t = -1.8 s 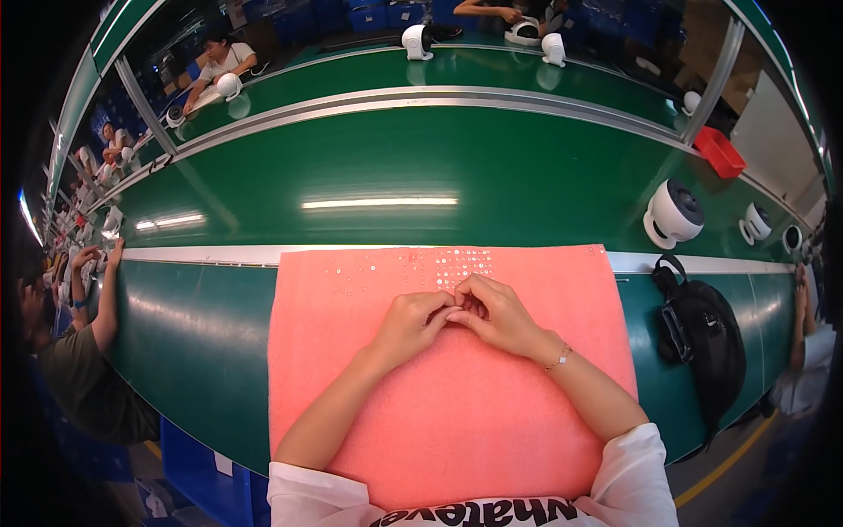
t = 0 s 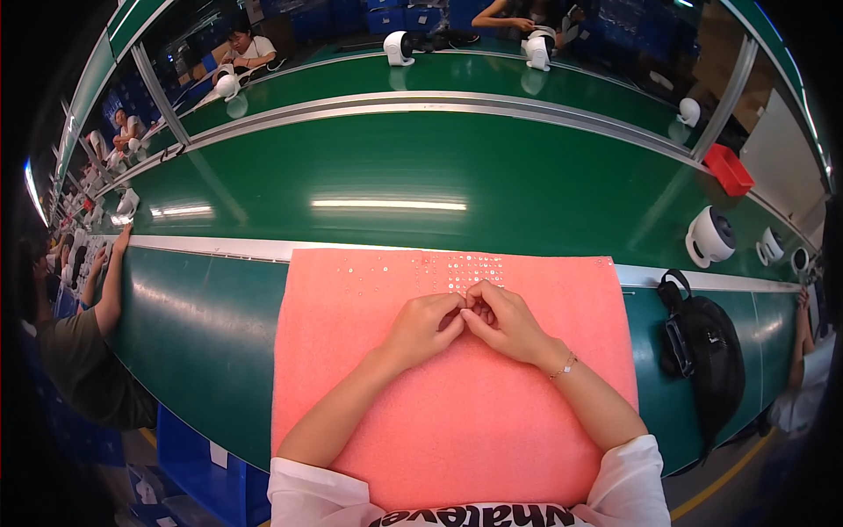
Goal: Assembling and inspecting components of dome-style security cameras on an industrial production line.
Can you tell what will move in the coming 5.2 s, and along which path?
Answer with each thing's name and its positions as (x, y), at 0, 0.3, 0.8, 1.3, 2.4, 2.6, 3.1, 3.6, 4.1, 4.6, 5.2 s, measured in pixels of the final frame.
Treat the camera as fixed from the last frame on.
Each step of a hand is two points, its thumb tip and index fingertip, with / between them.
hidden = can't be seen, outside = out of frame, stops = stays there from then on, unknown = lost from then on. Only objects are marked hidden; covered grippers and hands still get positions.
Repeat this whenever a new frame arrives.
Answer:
left hand: (463, 317)/(460, 310) (462, 316)/(460, 308) (463, 316)/(460, 309) (464, 320)/(460, 313) (464, 327)/(463, 318) (466, 328)/(461, 320) (466, 331)/(464, 321) (466, 331)/(459, 323) (467, 332)/(461, 323) (468, 333)/(461, 325) (468, 340)/(485, 315)
right hand: (464, 314)/(473, 305) (463, 313)/(472, 304) (463, 311)/(475, 305) (463, 312)/(476, 309) (467, 322)/(475, 315) (467, 322)/(475, 315) (465, 323)/(476, 317) (466, 322)/(475, 318) (466, 323)/(478, 320) (466, 325)/(484, 325) (467, 326)/(475, 308)

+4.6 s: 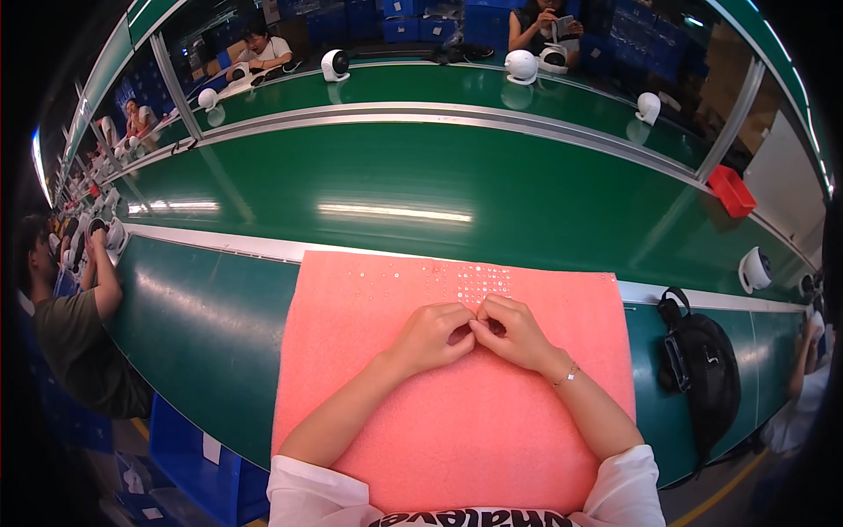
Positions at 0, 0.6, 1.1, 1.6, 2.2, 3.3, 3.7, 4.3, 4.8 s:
left hand: (472, 334)/(466, 327) (472, 341)/(489, 317) (490, 374)/(481, 351) (488, 392)/(473, 366) (479, 380)/(475, 358) (468, 342)/(473, 325) stops
right hand: (472, 326)/(488, 327) (473, 326)/(481, 310) (487, 384)/(491, 379) (490, 406)/(494, 398) (478, 361)/(469, 385) (483, 306)/(487, 326) stops

